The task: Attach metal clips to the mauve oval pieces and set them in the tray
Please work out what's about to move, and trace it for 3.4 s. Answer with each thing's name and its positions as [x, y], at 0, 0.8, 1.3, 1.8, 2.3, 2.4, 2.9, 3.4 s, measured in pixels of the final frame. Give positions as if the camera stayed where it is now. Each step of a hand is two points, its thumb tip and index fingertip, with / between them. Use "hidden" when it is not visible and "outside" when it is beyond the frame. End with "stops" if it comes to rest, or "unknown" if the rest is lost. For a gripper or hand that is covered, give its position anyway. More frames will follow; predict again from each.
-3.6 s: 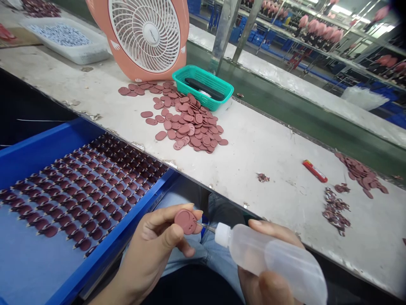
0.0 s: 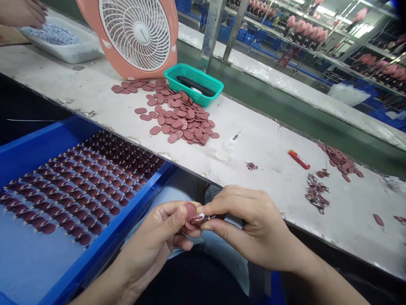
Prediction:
mauve oval piece: [189, 213] [191, 225] [189, 218] [188, 213] [187, 212] [187, 211] [185, 211] [183, 213]
metal clip with mauve strap: hidden [188, 235] [175, 215] [180, 214] hidden hidden [170, 210] [174, 217]
left hand: [190, 205]/[195, 216] [197, 235]/[201, 223] [193, 217]/[199, 220] [190, 205]/[198, 216] [191, 204]/[193, 220] [190, 204]/[192, 223] [187, 203]/[194, 212] [185, 209]/[187, 211]
right hand: [204, 224]/[198, 220] [210, 249]/[198, 246] [204, 235]/[194, 229] [198, 232]/[193, 224] [197, 228]/[189, 221] [197, 227]/[189, 222] [198, 230]/[189, 199] [190, 223]/[183, 217]

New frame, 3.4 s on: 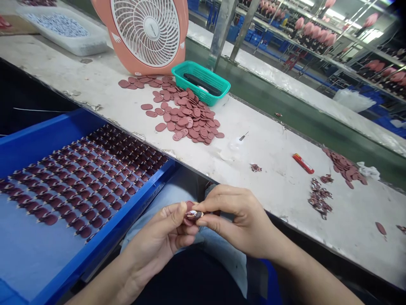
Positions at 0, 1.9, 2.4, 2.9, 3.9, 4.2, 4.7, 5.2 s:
clear glue bottle with needle tip: [235, 145] [235, 145] [235, 145] [235, 145] [206, 194] [224, 189] [268, 234] [261, 232]
mauve oval piece: [189, 211] [46, 237] [51, 234] hidden hidden hidden hidden hidden
metal clip with mauve strap: [195, 215] [40, 233] [46, 230] hidden hidden hidden hidden hidden
mauve oval piece: [178, 136] [178, 136] [178, 136] [178, 136] [186, 217] [177, 202] [186, 200] [186, 203]
left hand: [191, 208]/[191, 209] [49, 233]/[44, 234] [56, 230]/[50, 229] [127, 164]/[130, 155] [178, 210]/[189, 208] [174, 193]/[185, 191] [189, 192]/[192, 188] [193, 197]/[194, 192]

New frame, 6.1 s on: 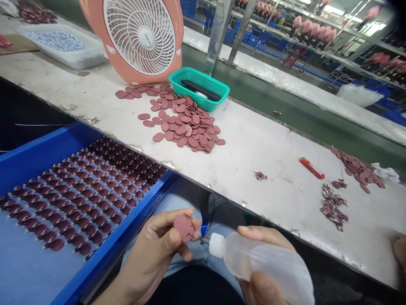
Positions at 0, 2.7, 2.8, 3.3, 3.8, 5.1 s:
clear glue bottle with needle tip: [263, 264] [238, 159] stops
mauve oval piece: [183, 228] [194, 205] [191, 216] [186, 236] [184, 234] [179, 239]
metal clip with mauve strap: [277, 113] [316, 123] [256, 187] [188, 248] [182, 252] [172, 257]
left hand: [187, 229]/[190, 214] [201, 191]/[204, 193] [196, 203]/[203, 203] [182, 239]/[188, 247] [181, 233]/[183, 252] [170, 240]/[185, 249]
right hand: [248, 280]/[236, 234] [300, 135]/[299, 130] [254, 190]/[255, 181] [194, 251]/[186, 245] [192, 253]/[186, 248] [187, 275]/[171, 240]

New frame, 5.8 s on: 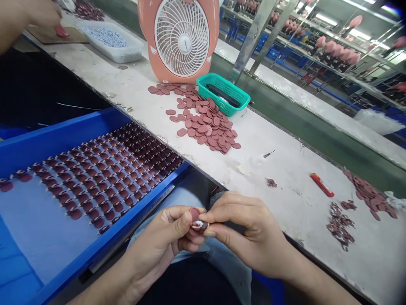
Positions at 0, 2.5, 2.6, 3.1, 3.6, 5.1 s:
clear glue bottle with needle tip: [256, 162] [256, 162] [252, 163] [244, 179] [230, 195] hidden
mauve oval piece: [182, 132] [182, 132] [182, 132] [194, 172] [204, 202] [205, 211]
right hand: [204, 232]/[199, 226] [247, 173]/[271, 161] [241, 168]/[255, 159] [229, 180]/[232, 177] [217, 193]/[217, 188] unknown

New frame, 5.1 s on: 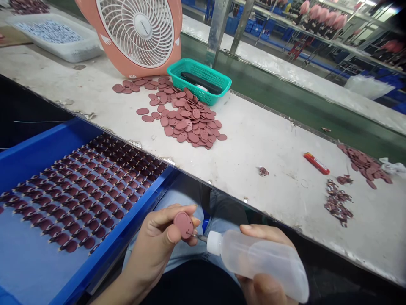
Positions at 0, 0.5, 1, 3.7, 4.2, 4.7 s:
clear glue bottle with needle tip: hidden [263, 256] hidden [253, 142] stops
mauve oval piece: [183, 225] [182, 224] [183, 225] hidden hidden [203, 221]
metal clip with mauve strap: hidden hidden [236, 87] [291, 95] [334, 74] hidden

